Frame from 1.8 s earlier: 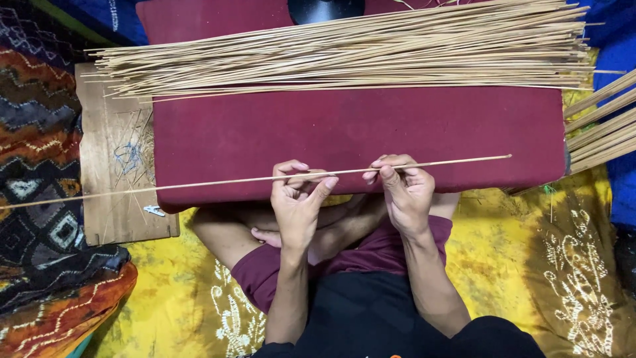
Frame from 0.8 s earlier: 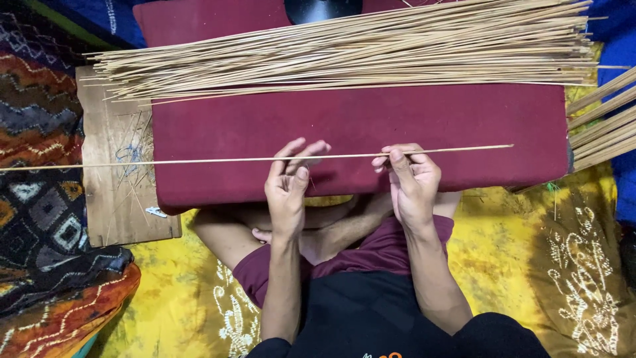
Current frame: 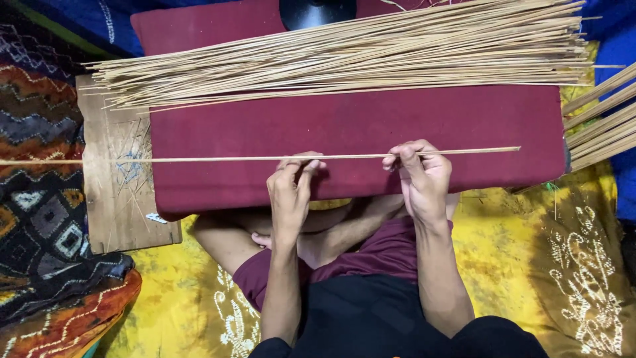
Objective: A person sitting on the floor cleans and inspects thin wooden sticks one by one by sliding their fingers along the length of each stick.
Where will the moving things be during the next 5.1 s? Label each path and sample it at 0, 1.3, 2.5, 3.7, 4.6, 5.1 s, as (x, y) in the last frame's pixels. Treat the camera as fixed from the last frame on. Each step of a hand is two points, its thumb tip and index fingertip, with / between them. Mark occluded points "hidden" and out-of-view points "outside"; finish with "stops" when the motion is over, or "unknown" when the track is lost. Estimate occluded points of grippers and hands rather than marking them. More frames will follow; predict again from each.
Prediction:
long thin wooden stick: (256, 158) (211, 188) (193, 179) (194, 195) (199, 186) (206, 187)
left hand: (314, 163)/(316, 162) (313, 170)/(293, 167) (311, 169)/(295, 167) (311, 175)/(297, 181) (313, 171)/(300, 175) (320, 171)/(306, 175)
right hand: (404, 146)/(393, 151) (376, 160)/(366, 164) (383, 167)/(370, 168) (400, 162)/(380, 175) (411, 169)/(403, 170) (413, 168)/(407, 171)

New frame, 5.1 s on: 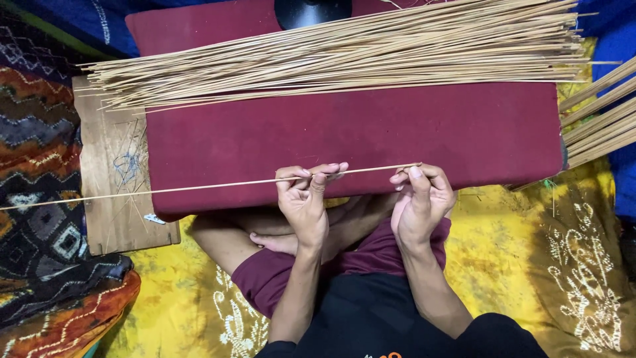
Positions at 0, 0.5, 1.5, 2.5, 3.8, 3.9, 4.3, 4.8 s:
right hand: (414, 167)/(408, 170) (412, 172)/(407, 168) (403, 177)/(401, 180) (405, 174)/(404, 176) (413, 175)/(395, 179) (414, 176)/(407, 158) (418, 163)/(407, 174) (401, 163)/(413, 138)

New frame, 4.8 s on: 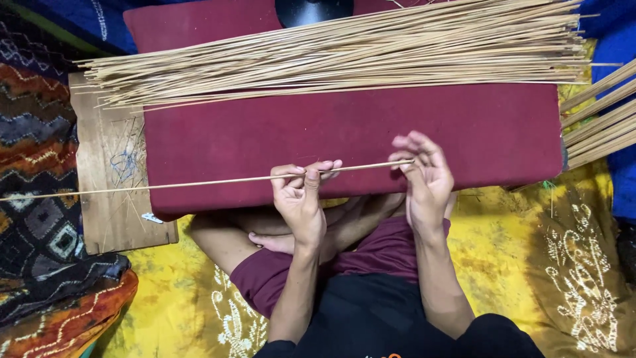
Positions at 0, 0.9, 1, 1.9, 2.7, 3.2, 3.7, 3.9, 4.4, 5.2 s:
long thin wooden stick: (201, 183) (210, 180) (212, 183) (223, 199) (224, 189) (230, 182) (228, 185) (227, 183) (230, 183) (233, 192)
left hand: (310, 167)/(300, 172) (332, 171)/(321, 177) (336, 171)/(326, 177) (333, 178)/(338, 180) (326, 174)/(332, 179) (303, 168)/(316, 170) (301, 171)/(312, 174) (296, 171)/(310, 174) (299, 170)/(312, 174) (317, 179)/(328, 179)
right hand: (401, 163)/(413, 138) (368, 182)/(364, 174) (384, 167)/(370, 171) (362, 177)/(359, 175) (378, 180)/(371, 184) (385, 166)/(371, 171) (383, 168)/(363, 175) (370, 179)/(363, 176) (384, 172)/(376, 176) (356, 182)/(348, 178)

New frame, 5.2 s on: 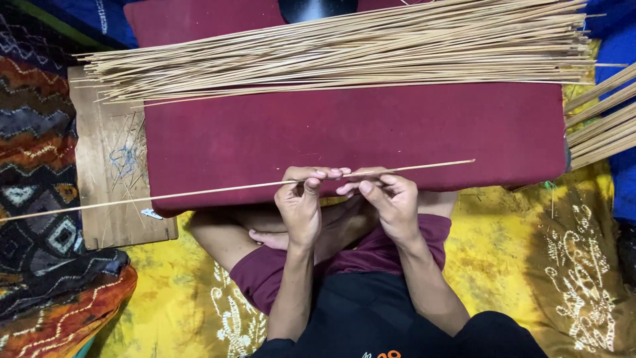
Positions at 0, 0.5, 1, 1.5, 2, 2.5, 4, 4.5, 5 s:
left hand: (318, 177)/(329, 177) (313, 176)/(326, 176) (301, 175)/(316, 178) (300, 176)/(314, 178) (296, 173)/(310, 177) (296, 171)/(309, 175) (300, 171)/(312, 178) (295, 171)/(309, 178) (282, 169)/(296, 173)
right hand: (357, 181)/(349, 177) (365, 180)/(360, 180) (393, 175)/(383, 167) (388, 178)/(379, 173) (386, 178)/(376, 173) (379, 174)/(373, 173) (377, 179)/(377, 178) (376, 182)/(374, 178) (374, 165)/(365, 165)

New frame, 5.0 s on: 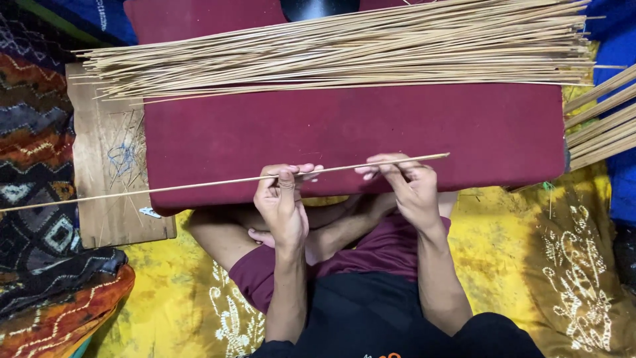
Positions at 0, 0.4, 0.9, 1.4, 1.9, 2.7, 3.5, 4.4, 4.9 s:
left hand: (280, 167)/(295, 172) (284, 166)/(297, 172) (285, 167)/(297, 171) (284, 168)/(298, 172) (284, 166)/(298, 172) (287, 167)/(301, 172) (294, 166)/(306, 174) (292, 167)/(305, 174) (289, 168)/(302, 174)
right hand: (373, 164)/(364, 164) (363, 170)/(357, 163) (374, 168)/(371, 171) (359, 178)/(369, 146) (355, 179)/(349, 173) (358, 170)/(345, 175) (368, 170)/(357, 172) stops

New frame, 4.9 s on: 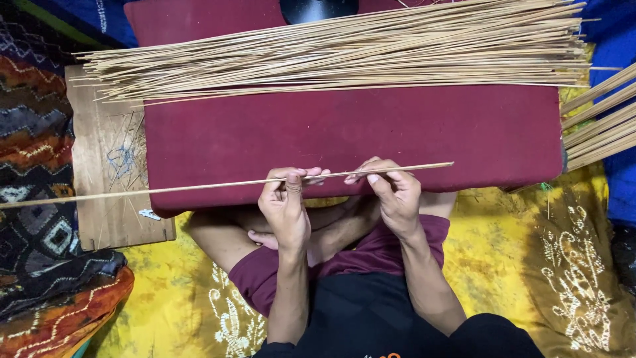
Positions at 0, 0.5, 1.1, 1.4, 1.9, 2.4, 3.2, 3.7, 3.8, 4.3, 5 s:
long thin wooden stick: (223, 185) (221, 186) (216, 185) (214, 183) (220, 184) (208, 179) (191, 177) (181, 173) (180, 173) (192, 165) (225, 169)
left hand: (290, 170)/(303, 176) (293, 170)/(305, 176) (282, 169)/(296, 174) (280, 168)/(292, 173) (295, 168)/(308, 172) (297, 166)/(306, 168) (213, 170)/(225, 167) (226, 166)/(239, 163) (225, 165)/(237, 162) (269, 159)/(273, 160) (335, 166)/(338, 157)
right hand: (367, 174)/(356, 174) (364, 173)/(356, 173) (373, 168)/(372, 166) (365, 176)/(367, 165) (360, 170)/(355, 170) (364, 171)/(363, 166) (435, 136)/(429, 116) (400, 152)/(399, 146) (400, 155)/(396, 155) (389, 167)/(389, 163) (379, 165)/(377, 164)

